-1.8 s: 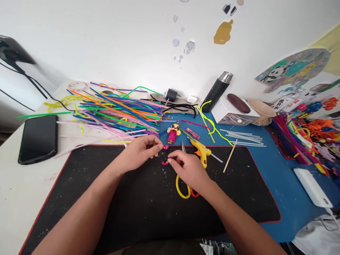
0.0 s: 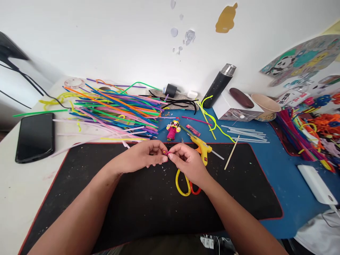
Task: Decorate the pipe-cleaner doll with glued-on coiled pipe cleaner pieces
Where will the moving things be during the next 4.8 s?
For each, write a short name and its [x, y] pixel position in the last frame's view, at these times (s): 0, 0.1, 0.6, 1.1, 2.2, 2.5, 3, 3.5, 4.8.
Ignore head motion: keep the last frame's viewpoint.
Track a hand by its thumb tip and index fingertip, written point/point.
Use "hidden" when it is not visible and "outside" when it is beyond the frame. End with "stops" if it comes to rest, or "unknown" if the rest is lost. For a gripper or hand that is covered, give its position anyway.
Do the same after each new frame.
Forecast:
left hand: [171, 158]/[167, 158] [172, 159]/[166, 158] [171, 153]/[166, 156] [170, 153]/[165, 155] [168, 158]/[165, 159] [169, 157]/[165, 159] [171, 152]/[165, 156] [168, 148]/[165, 149] [169, 150]/[165, 154]

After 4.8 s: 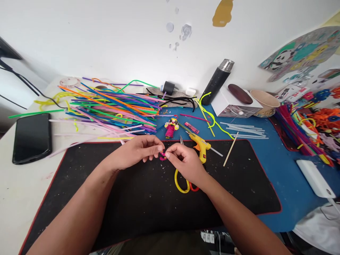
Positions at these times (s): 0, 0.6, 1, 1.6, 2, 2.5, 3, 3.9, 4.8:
small magenta pipe cleaner coil: [164, 153] [164, 153] [163, 153] [164, 151] [165, 152] [164, 152] [164, 152] [164, 152] [160, 140]
left hand: [166, 148]/[163, 152] [166, 154]/[162, 157] [165, 154]/[160, 156] [165, 151]/[161, 153] [167, 150]/[163, 154] [166, 153]/[161, 156] [168, 153]/[162, 156] [166, 154]/[161, 157] [162, 137]/[157, 145]
right hand: [166, 154]/[166, 157] [165, 154]/[166, 156] [165, 153]/[165, 156] [167, 151]/[166, 152] [166, 151]/[166, 155] [166, 152]/[166, 155] [166, 152]/[166, 155] [165, 152]/[166, 156] [182, 130]/[182, 135]

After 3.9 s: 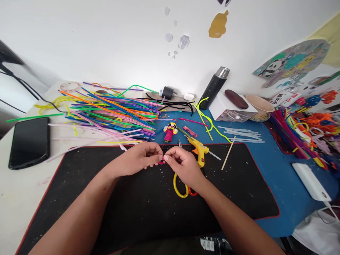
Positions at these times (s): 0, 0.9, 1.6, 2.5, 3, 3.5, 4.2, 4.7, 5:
small magenta pipe cleaner coil: [163, 157] [160, 144] stops
left hand: [165, 158]/[160, 161] [162, 142]/[156, 149] [160, 138]/[157, 149] [161, 138]/[156, 148] [161, 139]/[157, 147] [160, 139]/[157, 148] stops
right hand: [164, 156]/[165, 160] [181, 134]/[181, 139] [171, 121]/[176, 122] [170, 122]/[172, 122] [170, 122]/[169, 121] [169, 122]/[169, 121] [168, 123]/[167, 124] [169, 122]/[167, 123] [173, 119]/[171, 121]

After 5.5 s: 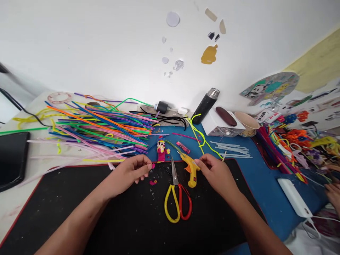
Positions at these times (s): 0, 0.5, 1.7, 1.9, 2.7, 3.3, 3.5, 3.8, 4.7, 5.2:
small magenta pipe cleaner coil: [153, 166] [154, 168] [165, 183] [166, 186] [148, 155] [149, 157] stops
yellow hot glue gun: [191, 166] [191, 165] [176, 157] [178, 156] [182, 166] stops
left hand: [154, 164]/[150, 170] [156, 167]/[150, 171] [166, 182]/[164, 185] [168, 185]/[165, 190] [149, 153]/[146, 159] [150, 156]/[147, 161] [151, 156]/[148, 161] [152, 157]/[149, 161] [153, 157]/[152, 162] [153, 157]/[152, 162]
right hand: [194, 159]/[198, 166] [189, 172]/[195, 176] [177, 169]/[183, 170] [176, 169]/[176, 168] [180, 172]/[171, 176] [176, 171]/[175, 189] [177, 170]/[176, 189] [176, 170]/[176, 190] [176, 170]/[177, 192] [177, 170]/[177, 193]

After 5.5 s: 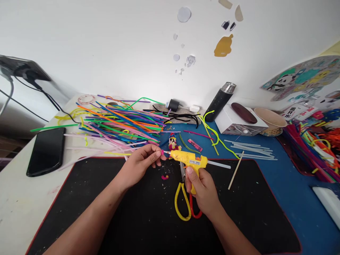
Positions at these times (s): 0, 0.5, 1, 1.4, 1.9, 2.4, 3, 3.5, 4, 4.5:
small magenta pipe cleaner coil: [162, 152] [161, 152] [161, 151] [162, 153] [161, 152] [161, 151] [157, 147] [159, 147] [160, 149] [164, 152]
yellow hot glue gun: [192, 161] [192, 161] [191, 162] [193, 160] [192, 161] [191, 161] [210, 165] [209, 169] [205, 167] [210, 169]
left hand: [164, 151]/[163, 157] [164, 150]/[162, 157] [164, 150]/[162, 156] [164, 152]/[164, 158] [163, 151]/[162, 157] [164, 150]/[161, 157] [158, 145]/[155, 153] [160, 147]/[155, 155] [161, 148]/[157, 155] [166, 150]/[163, 156]
right hand: [187, 166]/[189, 190] [187, 166]/[188, 189] [187, 167]/[187, 190] [188, 165]/[189, 189] [187, 166]/[188, 188] [186, 167]/[187, 188] [207, 167]/[196, 171] [203, 168]/[199, 180] [204, 169]/[207, 179] [179, 148]/[180, 149]

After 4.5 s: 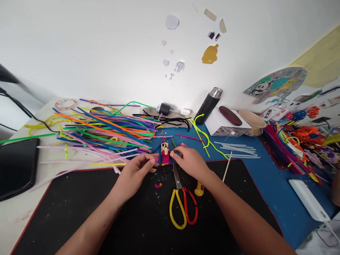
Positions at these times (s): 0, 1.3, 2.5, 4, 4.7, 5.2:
small magenta pipe cleaner coil: [156, 159] [147, 153] [153, 161] [155, 165] stops
pipe-cleaner doll: [165, 152] [166, 150] [149, 181] [151, 184] stops
left hand: [159, 158]/[156, 164] [147, 152]/[148, 158] [149, 163]/[150, 166] [154, 166]/[153, 171] stops
right hand: [171, 153]/[172, 154] [169, 156]/[170, 149] [166, 182]/[167, 169] [167, 186]/[166, 173] stops

